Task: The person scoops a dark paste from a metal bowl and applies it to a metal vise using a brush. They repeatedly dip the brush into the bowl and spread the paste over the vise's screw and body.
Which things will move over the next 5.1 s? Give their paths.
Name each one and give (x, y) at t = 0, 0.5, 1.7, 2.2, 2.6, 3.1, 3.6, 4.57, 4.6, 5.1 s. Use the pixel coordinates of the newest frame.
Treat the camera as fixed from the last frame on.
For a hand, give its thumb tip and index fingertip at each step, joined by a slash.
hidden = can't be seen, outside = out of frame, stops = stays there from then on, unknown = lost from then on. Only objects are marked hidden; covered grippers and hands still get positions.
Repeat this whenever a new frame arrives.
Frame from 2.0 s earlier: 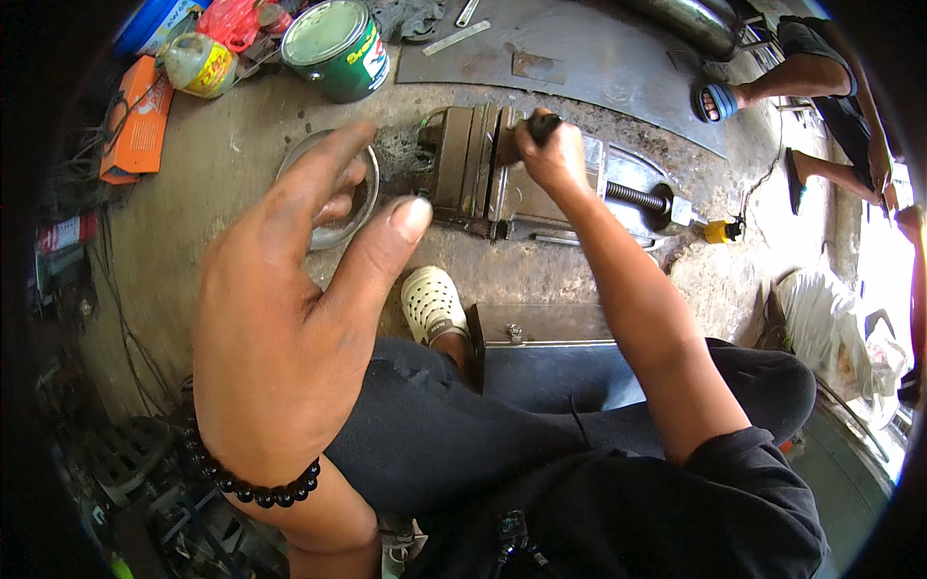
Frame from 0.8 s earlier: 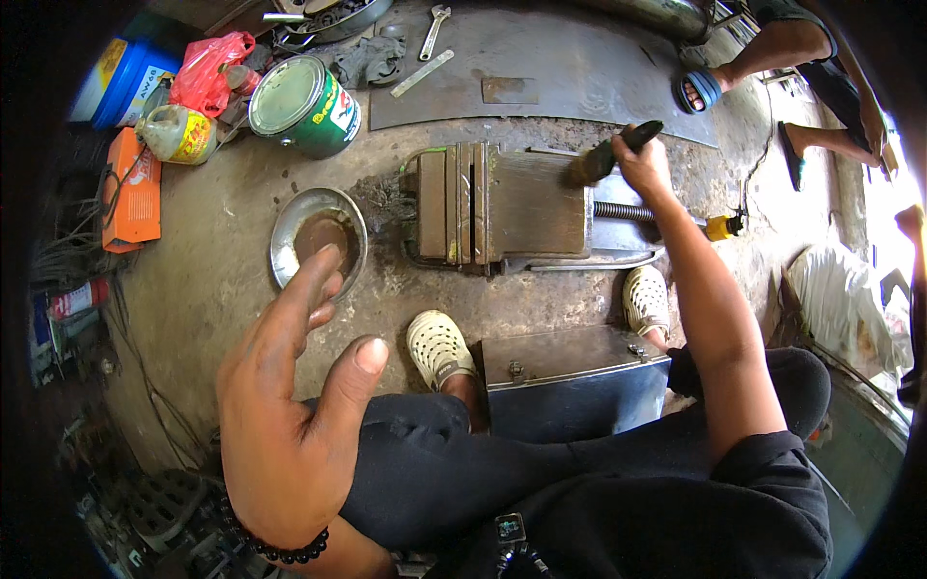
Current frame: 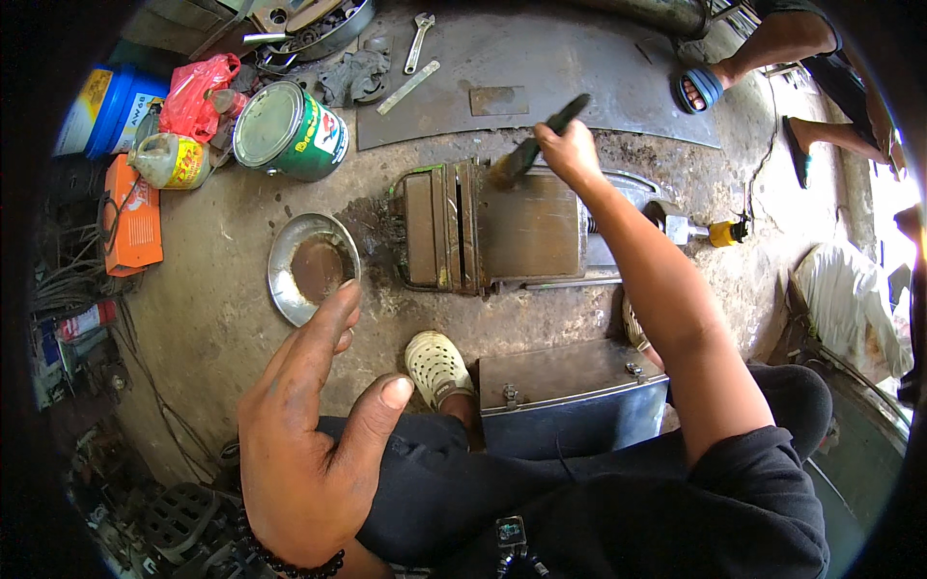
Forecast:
green-handled paint brush: (535, 143) (568, 144) (553, 173) (550, 207) (570, 246) (615, 165) (609, 282) (526, 323) (522, 322) (530, 317)
left hand: (397, 384)/(342, 291) (420, 393)/(361, 299) (433, 407)/(386, 297) (417, 439)/(358, 339) (395, 448)/(328, 354) (398, 432)/(338, 344) (413, 442)/(346, 357) (353, 471)/(278, 393) (352, 474)/(277, 398) (342, 490)/(259, 419)
right hand: (538, 127)/(546, 137) (555, 127)/(569, 136) (553, 161)/(564, 165) (552, 202)/(563, 207) (566, 242)/(576, 247) (614, 155)/(623, 163) (607, 271)/(617, 274) (550, 339)/(541, 331) (545, 337)/(533, 330) (551, 333)/(540, 325)

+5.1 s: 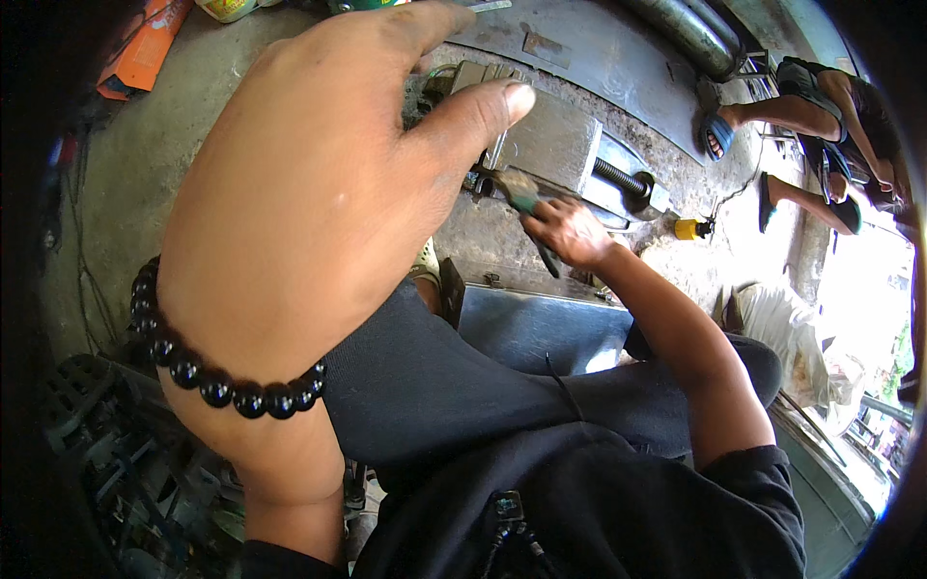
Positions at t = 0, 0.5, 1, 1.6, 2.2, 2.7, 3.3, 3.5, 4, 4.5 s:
green-handled paint brush: (530, 213) (576, 226) (588, 224) (348, 117) (350, 93) (350, 142) (584, 197) (547, 213) (561, 233) (594, 238)
left hand: (523, 103)/(464, 8) (488, 106)/(417, 18) (417, 52)/(339, 21) (184, 102)/(188, 80) (174, 73)/(179, 64) (265, 18)/(272, 0) (403, 37)/outside (472, 48)/(444, 4) (511, 58)/(491, 9) (490, 83)/(470, 25)
right hand: (546, 233)/(537, 223) (578, 243)/(572, 235) (591, 240)/(588, 233) (335, 126)/(348, 107) (347, 92)/(360, 97) (376, 136)/(359, 140) (588, 200)/(586, 191) (553, 230)/(552, 211) (566, 259)/(560, 250) (578, 257)/(577, 253)

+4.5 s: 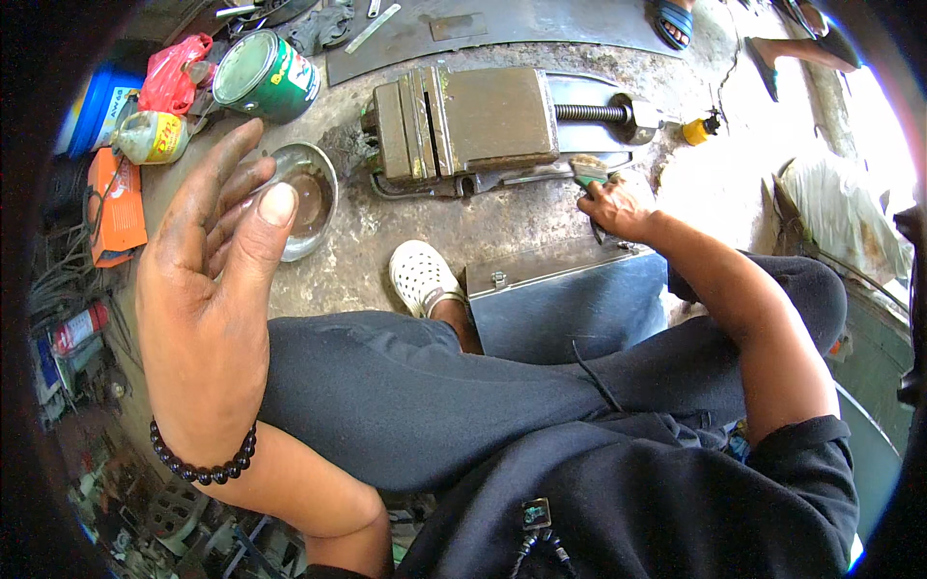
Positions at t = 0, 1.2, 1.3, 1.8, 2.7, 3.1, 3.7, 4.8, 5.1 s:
green-handled paint brush: (592, 188) (516, 193) (543, 190) (486, 204) (548, 188) (602, 179) (513, 183) (585, 160) (554, 175)
left hand: (266, 193)/(250, 135) (290, 209)/(271, 145) (285, 208)/(266, 142) (276, 219)/(257, 143) (352, 106)/(333, 67) (317, 92)/(307, 60) (254, 158)/(248, 116) (279, 148)/(271, 96) (272, 149)/(266, 93)
right hand: (585, 215)/(583, 211) (532, 210)/(522, 206) (560, 206)/(547, 201) (505, 227)/(492, 219) (559, 206)/(547, 185) (605, 197)/(596, 175) (514, 186)/(519, 179) (571, 165)/(585, 157) (539, 173)/(551, 168)

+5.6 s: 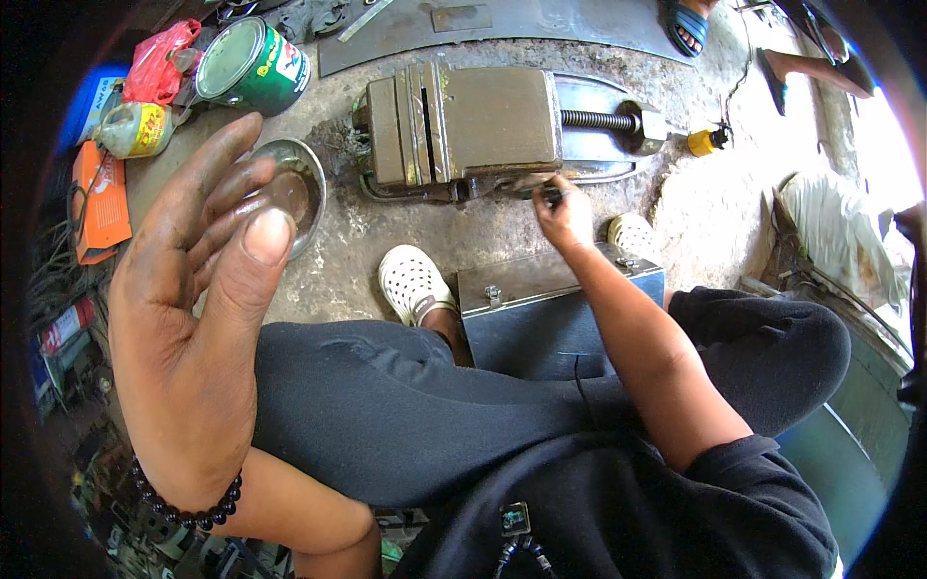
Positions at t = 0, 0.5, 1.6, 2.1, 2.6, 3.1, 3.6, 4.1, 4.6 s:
green-handled paint brush: (545, 191) (607, 179) (547, 198) (515, 207) (618, 186) (582, 181) (638, 183) (665, 190) (639, 178)
left hand: (254, 217)/(240, 128) (261, 201)/(251, 119) (392, 160)/(362, 86) (405, 203)/(373, 106) (407, 212)/(373, 112) (431, 215)/(403, 119) (433, 234)/(410, 127) (410, 270)/(389, 142) (418, 281)/(395, 141)
right hand: (536, 194)/(548, 185) (603, 182)/(609, 183) (566, 189)/(539, 188) (519, 213)/(517, 225) (607, 196)/(603, 205) (589, 193)/(592, 203) (632, 193)/(631, 208) (677, 197)/(678, 207) (652, 202)/(650, 191)

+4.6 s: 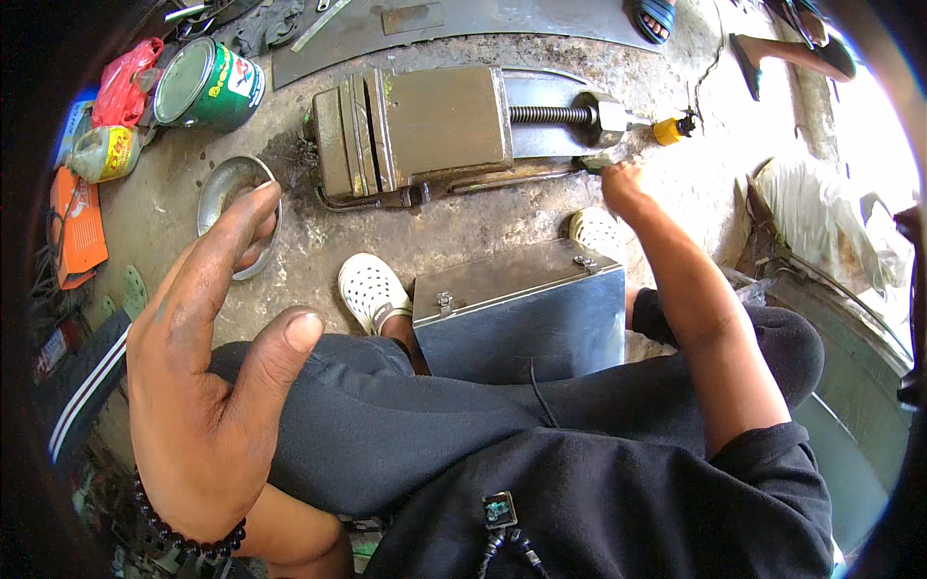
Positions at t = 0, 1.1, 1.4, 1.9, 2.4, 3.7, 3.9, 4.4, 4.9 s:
green-handled paint brush: (598, 168) (624, 167) (592, 184) (616, 173) (536, 166) (497, 183) (584, 168) (585, 168) (555, 176)
left hand: (286, 318)/(258, 185) (316, 304)/(280, 189) (332, 293)/(301, 177) (432, 334)/(369, 216) (339, 294)/(286, 202) (214, 371)/(161, 262) (221, 373)/(166, 263) (273, 342)/(227, 202) (280, 359)/(229, 218)
right hand: (612, 192)/(610, 181) (638, 180)/(633, 174) (604, 195)/(609, 185) (602, 170)/(593, 165) (570, 193)/(554, 176) (531, 196)/(504, 185) (597, 181)/(574, 169) (606, 192)/(586, 170) (578, 193)/(567, 179)

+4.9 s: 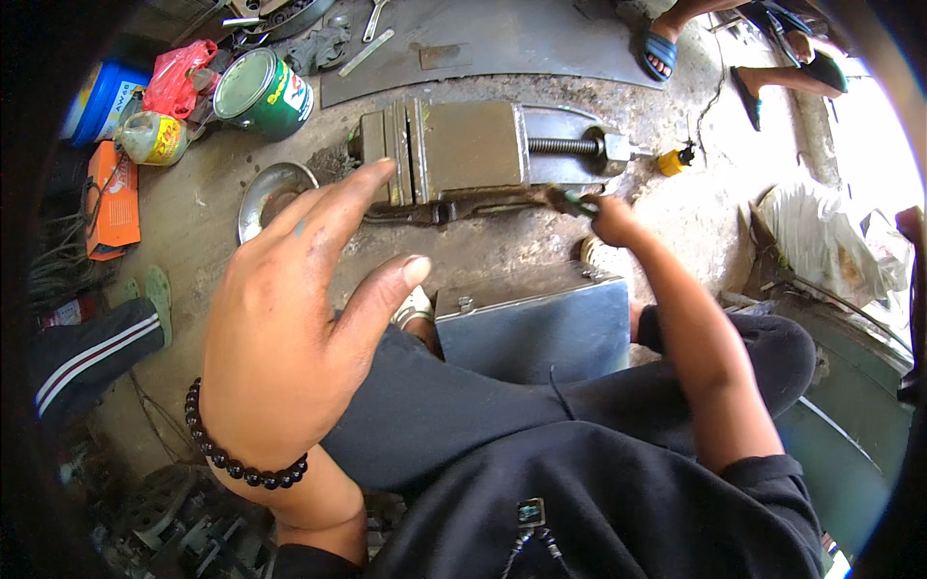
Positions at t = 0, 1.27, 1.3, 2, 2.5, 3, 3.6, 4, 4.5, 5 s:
green-handled paint brush: (577, 206) (560, 159) (563, 171) (573, 157) (581, 180) (581, 142) (578, 149) (581, 164) (574, 158) (545, 204)
left hand: (395, 265)/(381, 164) (444, 331)/(393, 256) (438, 326)/(386, 255) (499, 326)/(445, 239) (535, 320)/(489, 222) (547, 316)/(500, 224) (546, 320)/(507, 220) (528, 324)/(497, 219) (530, 320)/(485, 222) (540, 283)/(532, 199)
right hand: (596, 220)/(586, 208) (563, 167)/(562, 156) (567, 174)/(565, 164) (580, 170)/(581, 162) (585, 187)/(585, 175) (586, 167)/(589, 156) (585, 167)/(585, 158) (585, 174)/(586, 162) (583, 178)/(582, 165) (559, 206)/(556, 204)

